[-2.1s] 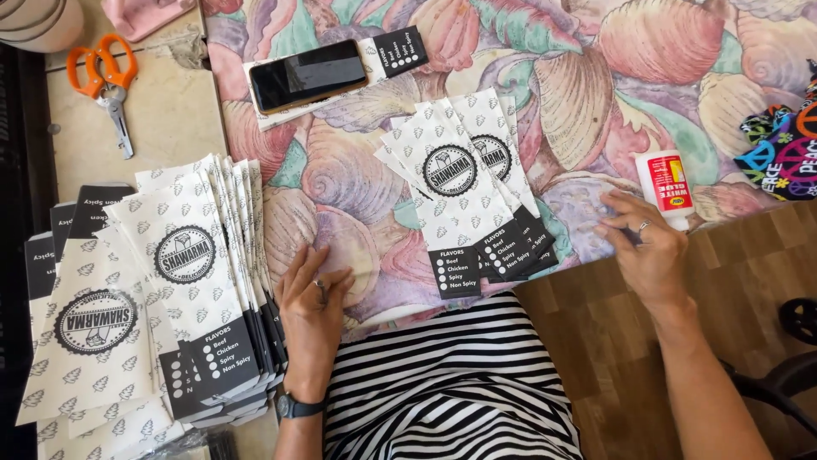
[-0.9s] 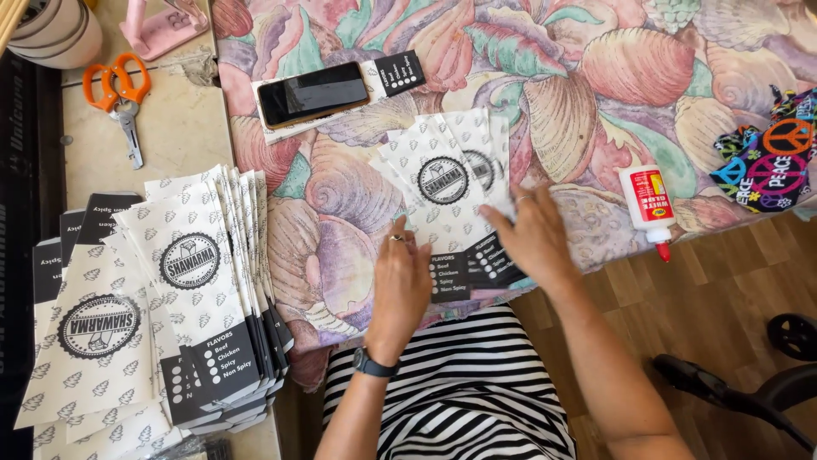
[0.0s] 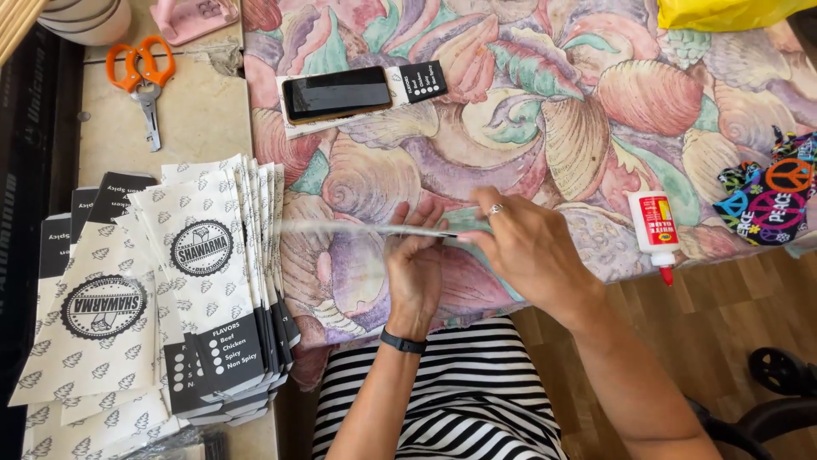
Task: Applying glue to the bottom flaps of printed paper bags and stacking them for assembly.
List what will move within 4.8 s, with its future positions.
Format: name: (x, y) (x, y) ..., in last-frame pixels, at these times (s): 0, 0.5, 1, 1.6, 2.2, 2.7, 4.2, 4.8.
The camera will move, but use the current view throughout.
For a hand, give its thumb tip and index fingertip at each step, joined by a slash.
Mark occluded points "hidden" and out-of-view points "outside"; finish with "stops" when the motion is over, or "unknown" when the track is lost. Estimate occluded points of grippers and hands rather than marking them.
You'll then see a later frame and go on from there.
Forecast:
small bunch of shawarma paper bags: (377, 230) (406, 242) (436, 235) (444, 247) stops
left hand: (433, 234)/(409, 203) (443, 250)/(397, 200) (388, 267)/(340, 225) (394, 263)/(369, 225) (390, 263)/(368, 227) (397, 260)/(371, 227) (397, 259)/(379, 229) (392, 260)/(384, 242)
right hand: (470, 236)/(474, 199) (477, 265)/(511, 198) (500, 248)/(520, 219) (547, 249)/(551, 242) (541, 236)/(547, 221) (555, 238)/(555, 232) (557, 229)/(551, 214) (526, 251)/(524, 215)

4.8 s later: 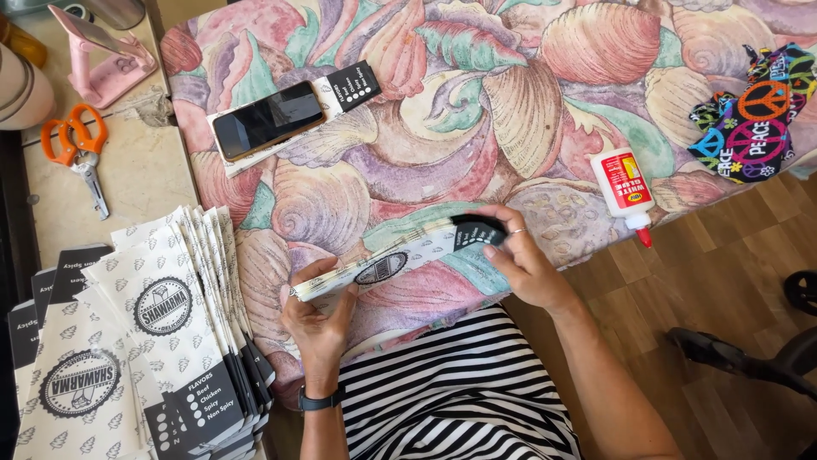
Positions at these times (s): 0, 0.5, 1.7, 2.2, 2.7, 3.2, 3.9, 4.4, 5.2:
small bunch of shawarma paper bags: (400, 258) (426, 307) (386, 300) (397, 288) (380, 296) (428, 249) (461, 199) (448, 109) (333, 78)
black smartphone: (268, 120) (268, 120) (268, 120) (268, 120) (268, 120) (268, 120) (274, 118) (277, 123) (238, 82)
left hand: (351, 285)/(337, 270) (323, 327)/(265, 285) (473, 248)/(468, 274) (477, 254)/(479, 279) (488, 256)/(480, 252) (316, 269)/(334, 246) (271, 135)/(250, 97) (273, 153)/(251, 90) (237, 109)/(184, 38)
right hand: (485, 249)/(477, 211) (529, 279)/(531, 250) (487, 257)/(486, 239) (513, 236)/(509, 228) (484, 271)/(478, 225) (516, 226)/(517, 221) (540, 180)/(541, 162) (527, 111)/(532, 97) (388, 52)/(386, 47)

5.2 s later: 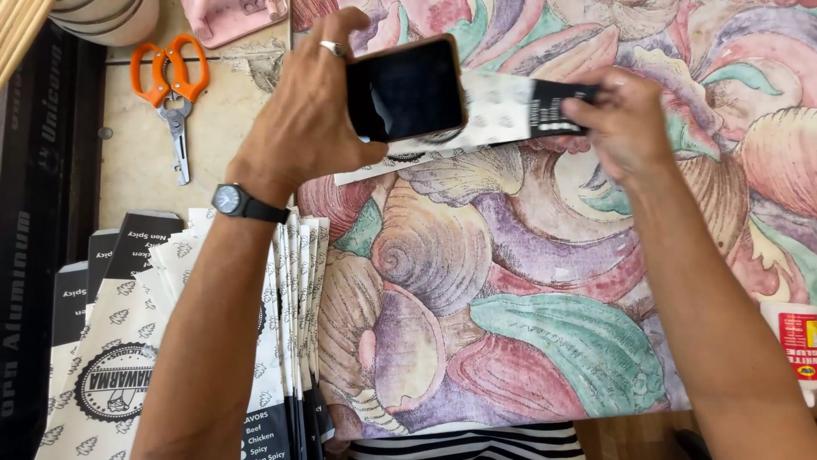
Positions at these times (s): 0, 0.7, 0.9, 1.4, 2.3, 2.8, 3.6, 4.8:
small bunch of shawarma paper bags: (488, 109) (470, 119) stops
black smartphone: (389, 92) (407, 128) stops
printed shawarma paper bag: (236, 344) (236, 344) (236, 344) (302, 331) (513, 302) (521, 308) (528, 313) (621, 308)
printed shawarma paper bag: hidden hidden hidden hidden (383, 320) (383, 320) (382, 321) (535, 314)
left hand: (383, 131)/(366, 38) (402, 168)/(377, 85) (238, 244)/(230, 206) (339, 358)/(328, 314) (455, 384)/(477, 367) (535, 433)/(529, 424) (407, 424)/(422, 361) (535, 429)/(536, 419)
right hand: (570, 102)/(572, 97) (536, 183)/(531, 148) (536, 323)/(529, 275) (522, 383)/(521, 339) (536, 427)/(536, 409) (544, 430)/(544, 429) (524, 429)/(521, 410) (551, 430)/(555, 428)

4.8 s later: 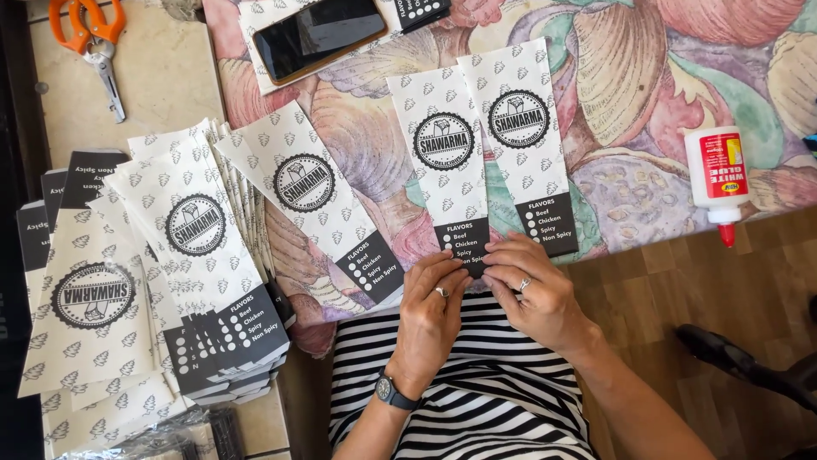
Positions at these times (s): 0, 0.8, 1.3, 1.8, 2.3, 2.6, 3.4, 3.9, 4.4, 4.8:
printed shawarma paper bag: (526, 147) (557, 142) (566, 142) (563, 145) (563, 145) (561, 144) (656, 127) stops
printed shawarma paper bag: (448, 169) (491, 154) (500, 156) (500, 156) (500, 156) (499, 157) (591, 138) stops
printed shawarma paper bag: (320, 204) (320, 204) (320, 204) (369, 183) (433, 173) (434, 173) (510, 152) stops
left hand: (468, 279)/(467, 270) (498, 264)/(515, 240) (424, 256)/(429, 231) (432, 247)/(414, 202) (488, 249)/(472, 198) (475, 290)/(458, 262) (534, 265)/(530, 241) (541, 272)/(535, 255) (541, 270)/(538, 259) (528, 259)/(533, 249)
right hand: (482, 276)/(484, 273) (569, 247)/(562, 225) (545, 254)/(538, 230) (523, 258)/(516, 235) (523, 258)/(514, 232) (522, 261)/(516, 235) (610, 238)/(607, 215) (578, 254)/(587, 224) (548, 262)/(546, 260) (551, 257)/(551, 250)

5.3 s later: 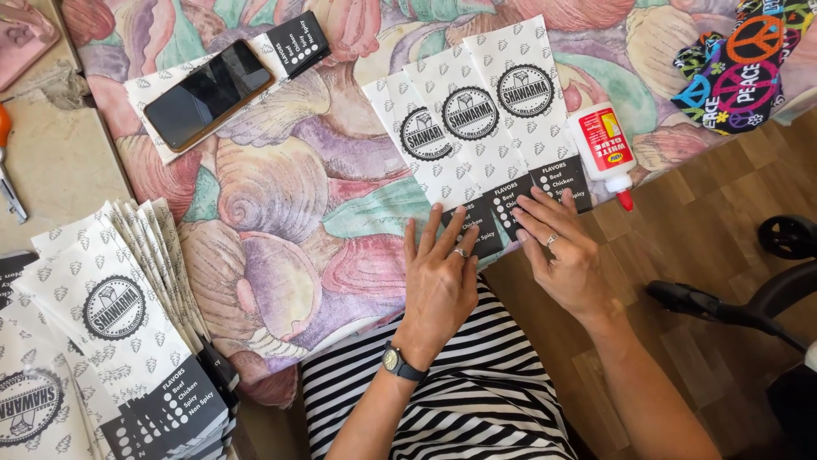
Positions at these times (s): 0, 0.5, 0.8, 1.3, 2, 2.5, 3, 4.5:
printed shawarma paper bag: (133, 330) (133, 330) (137, 331) (305, 226) (358, 193) (360, 190) (381, 185) (401, 182)
printed shawarma paper bag: hidden hidden hidden (260, 240) (279, 235) stops
printed shawarma paper bag: hidden hidden hidden (238, 256) (231, 253) (231, 253) (231, 253) (276, 240)
left hand: (472, 259)/(478, 231) (386, 277)/(383, 240) (164, 409)/(127, 350) (339, 272)/(301, 241) (418, 299)/(406, 284) (405, 282)/(403, 279) (411, 288)/(421, 259) (354, 290)/(346, 261)
right hand: (519, 229)/(511, 211) (513, 236)/(507, 219) (495, 239)/(488, 226) (380, 319)/(358, 305) (415, 293)/(406, 279) (414, 274)/(419, 274) (474, 253)/(466, 237) (414, 299)/(403, 292)

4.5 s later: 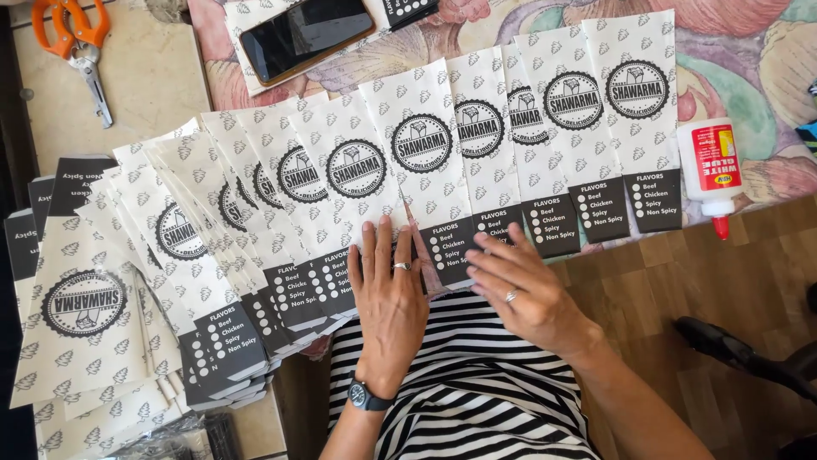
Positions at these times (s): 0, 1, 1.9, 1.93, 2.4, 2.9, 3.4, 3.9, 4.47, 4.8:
printed shawarma paper bag: (306, 202) (306, 202) (299, 205) (296, 206) (293, 212) (293, 212) (316, 204) (331, 205) (326, 207) (330, 202)
printed shawarma paper bag: hidden hidden hidden hidden (215, 244) (215, 244) (215, 244) (235, 229) (212, 232) (212, 232)
left hand: (411, 263)/(409, 232) (430, 276)/(448, 268) (349, 294)/(347, 261) (354, 294)/(351, 264) (409, 310)/(404, 294) (397, 295)/(401, 287) (367, 301)/(370, 265) (310, 290)/(299, 262) (384, 317)/(368, 297) (371, 316)/(359, 296)
right hand: (470, 284)/(462, 275) (474, 268)/(469, 267) (448, 286)/(437, 275) (441, 290)/(432, 277) (422, 305)/(423, 287) (422, 291)/(427, 297) (426, 292)/(405, 280) (431, 292)/(408, 285) (389, 316)/(382, 292) (386, 316)/(381, 292)

